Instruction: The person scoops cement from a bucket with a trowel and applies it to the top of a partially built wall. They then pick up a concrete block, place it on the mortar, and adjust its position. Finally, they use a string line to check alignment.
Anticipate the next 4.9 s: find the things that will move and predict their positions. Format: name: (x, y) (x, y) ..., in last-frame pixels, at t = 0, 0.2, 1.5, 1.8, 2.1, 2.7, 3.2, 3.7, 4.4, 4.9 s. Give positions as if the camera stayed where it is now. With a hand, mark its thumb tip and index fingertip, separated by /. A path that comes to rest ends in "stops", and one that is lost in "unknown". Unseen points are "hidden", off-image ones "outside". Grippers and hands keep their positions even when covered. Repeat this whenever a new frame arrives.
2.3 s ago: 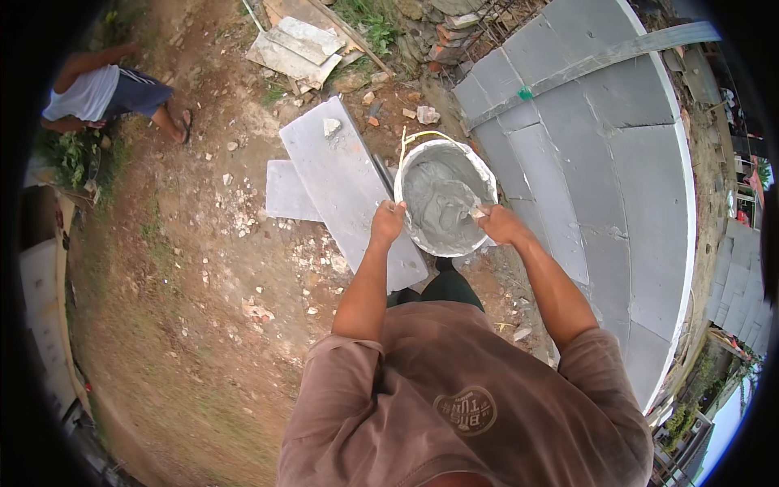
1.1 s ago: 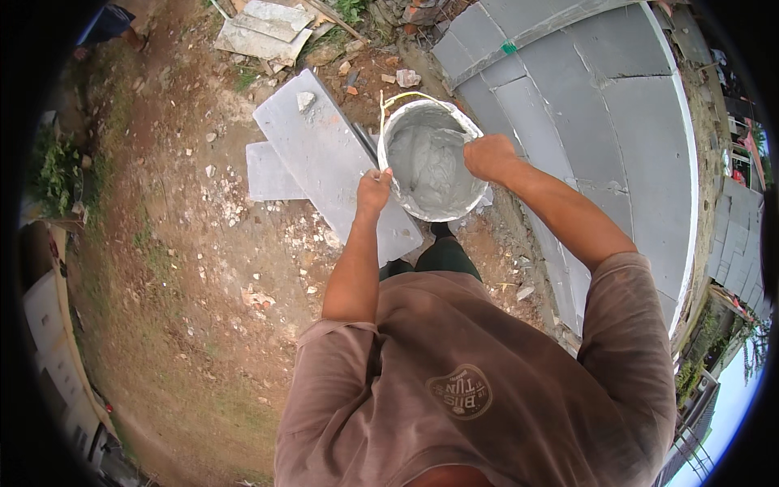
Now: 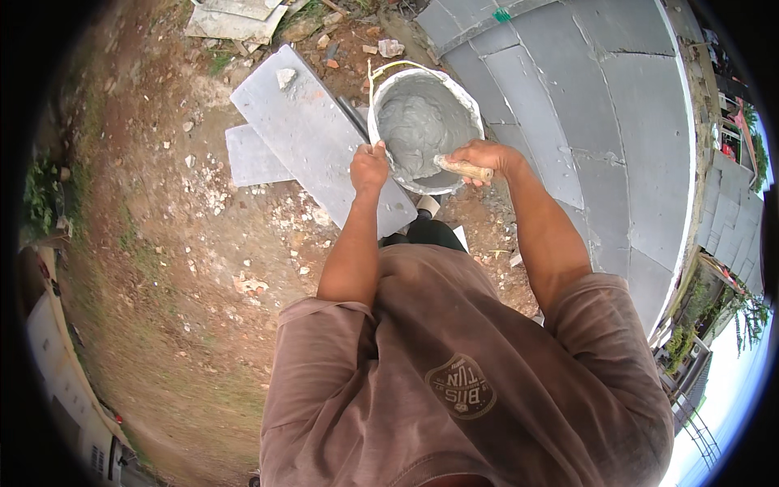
trowel with wooden handle: (438, 159) (433, 125) (446, 178) (512, 188) (501, 173) (462, 143) (460, 145) (426, 136) (418, 180) (441, 189)
left hand: (382, 143)/(375, 153) (381, 143)/(375, 153) (368, 142)/(365, 154) (369, 138)/(366, 149) (373, 141)/(368, 151) (383, 140)/(376, 152) (383, 143)/(375, 154) (376, 145)/(372, 155) (363, 138)/(360, 147) (354, 137)/(348, 146)
right hand: (451, 158)/(453, 170) (456, 138)/(461, 137) (492, 211)/(497, 202) (550, 219)/(554, 206) (547, 209)/(532, 182) (491, 174)/(484, 155) (485, 174)/(490, 170) (438, 165)/(442, 158) (450, 209)/(446, 202) (478, 238)/(468, 217)

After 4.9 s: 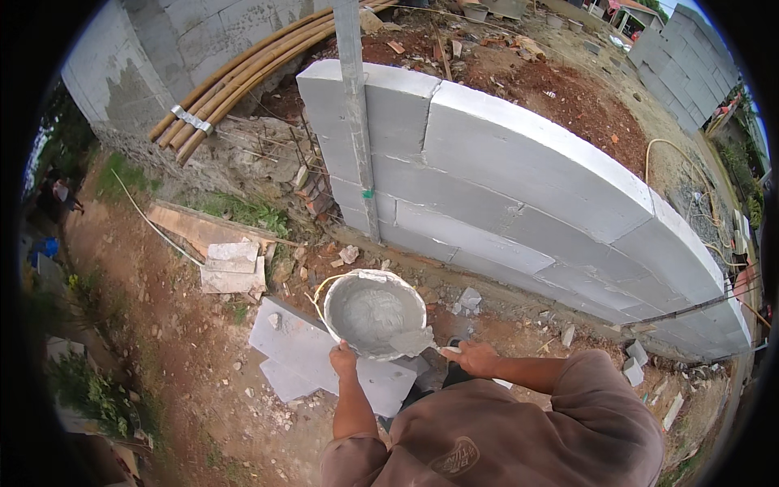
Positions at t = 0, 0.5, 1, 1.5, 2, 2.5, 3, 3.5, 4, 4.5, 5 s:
trowel with wooden handle: (421, 343) (425, 338) (411, 347) (404, 341) stops
left hand: (342, 341)/(344, 348) (349, 335)/(353, 344) (356, 336)/(361, 340) (359, 430)/(361, 429) (365, 425)/(367, 427) (380, 430)/(384, 432) (405, 446)/(409, 448) (367, 432)/(371, 435) (373, 434)/(377, 434) (345, 415)/(348, 415) (348, 406)/(353, 407)
right hand: (462, 362)/(444, 353) (457, 346)/(446, 334) (442, 349)/(434, 337) (434, 347)/(432, 331) (424, 349)/(427, 336) (432, 344)/(433, 327) (454, 339)/(457, 328) (444, 121)/(450, 91) (433, 115)/(431, 89) (419, 190)/(420, 162) (429, 350)/(427, 345)

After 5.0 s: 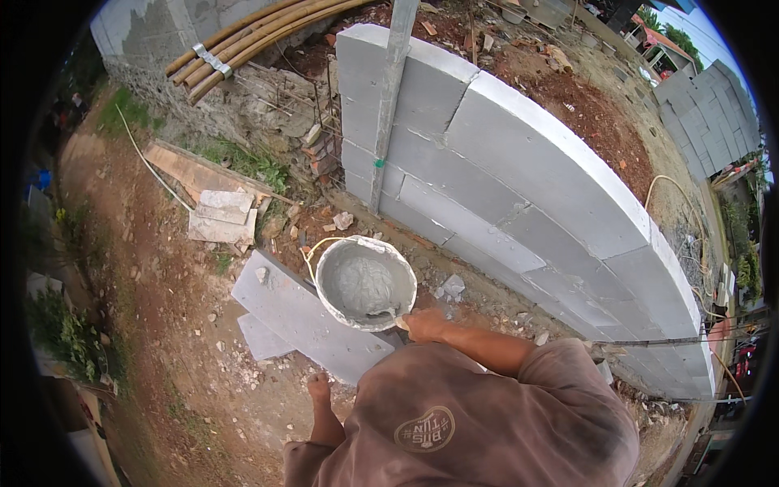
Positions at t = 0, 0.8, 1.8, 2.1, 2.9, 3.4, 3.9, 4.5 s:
trowel with wooden handle: (391, 314) (393, 300) (398, 293) (397, 285) (376, 299) (372, 299) (390, 309) (398, 301)
left hand: (321, 374)/(326, 375) (329, 402)/(331, 404) (331, 404)/(334, 402) (319, 390)/(322, 389) (324, 410)/(327, 410) (322, 358)/(328, 362) (335, 302)/(335, 310) (323, 297)/(324, 307)
right hand: (414, 329)/(412, 324) (416, 316)/(418, 301) (419, 307)/(426, 296) (418, 299)/(425, 286) (399, 303)/(397, 299) (392, 307)/(390, 302) (415, 316)/(409, 310) (412, 329)/(407, 322)

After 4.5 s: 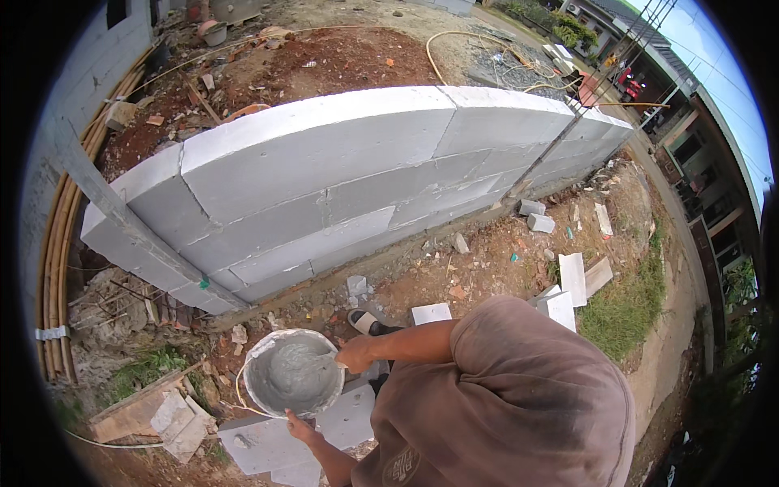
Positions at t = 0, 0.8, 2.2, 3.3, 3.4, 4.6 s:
white mortar bucket with yellow handle: (293, 374) (336, 327) (563, 200) (604, 159) (603, 157) (594, 164)
trowel with wooden handle: (325, 359) (374, 325) (563, 218) (603, 170) (603, 164) (593, 149)
left hand: (285, 410)/(295, 413) (305, 354)/(301, 358) (543, 197)/(542, 200) (591, 162)/(590, 163) (591, 162)/(590, 163) (587, 184)/(585, 186)
right hand: (356, 367)/(348, 366) (410, 346)/(400, 340) (570, 234)/(567, 242) (619, 180)/(613, 183) (620, 176)/(614, 178) (609, 160)/(603, 152)

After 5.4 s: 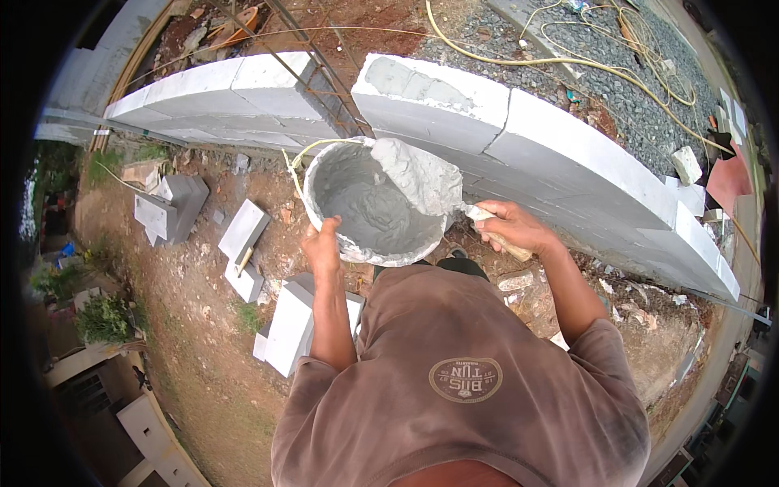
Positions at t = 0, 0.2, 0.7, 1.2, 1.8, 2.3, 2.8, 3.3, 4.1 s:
white mortar bucket with yellow handle: (377, 202) (385, 203) (360, 214) (335, 205) (321, 203) (324, 205) (337, 200) (348, 206) (417, 210)
trowel with wooden handle: (430, 185) (516, 119) (486, 98) (507, 125) (419, 95) (514, 139) (407, 102) (423, 176) (499, 170)
left hand: (335, 217)/(333, 217) (345, 220)/(343, 221) (330, 232)/(329, 233) (308, 227)/(307, 231) (296, 222)/(295, 226) (298, 224)/(297, 227) (308, 219)/(306, 220) (319, 224)/(317, 226) (381, 223)/(378, 226)
right hand: (480, 223)/(473, 213) (553, 184)/(550, 165) (484, 159)/(499, 135) (488, 187)/(513, 163) (439, 163)/(449, 126) (485, 201)/(508, 180) (409, 171)/(424, 143) (445, 224)/(453, 202) (536, 211)/(535, 211)

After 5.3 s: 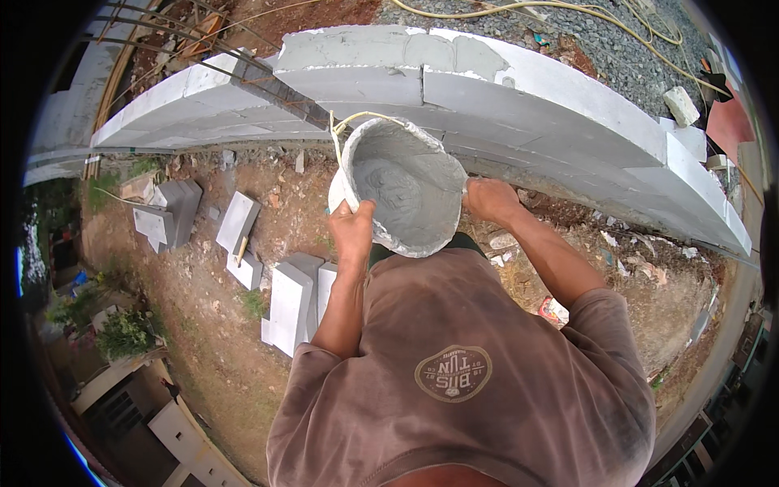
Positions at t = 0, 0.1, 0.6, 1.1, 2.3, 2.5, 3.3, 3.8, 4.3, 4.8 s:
white mortar bucket with yellow handle: (399, 187) (405, 187) (409, 185) (400, 190) (369, 178) (365, 178) (391, 187) (407, 185) (424, 183) (423, 189)
trowel with wooden handle: (458, 185) (427, 188) (513, 127) (556, 140) (422, 62) (468, 77) (524, 107) (476, 173) (472, 180) (579, 112)
left hand: (369, 203)/(370, 205) (376, 200)/(377, 203) (376, 197)/(372, 199) (368, 205)/(365, 206) (340, 197)/(340, 198) (338, 196)/(336, 197) (357, 205)/(352, 207) (379, 200)/(375, 201) (390, 194)/(386, 198) (388, 200)/(384, 201)
right hand: (467, 199)/(475, 197) (446, 204)/(456, 204) (546, 174)/(543, 169) (563, 198)/(577, 173) (453, 128)/(459, 92) (489, 150)/(496, 114) (509, 173)/(530, 150) (498, 211)/(504, 205) (504, 216)/(500, 224) (577, 168)/(588, 154)

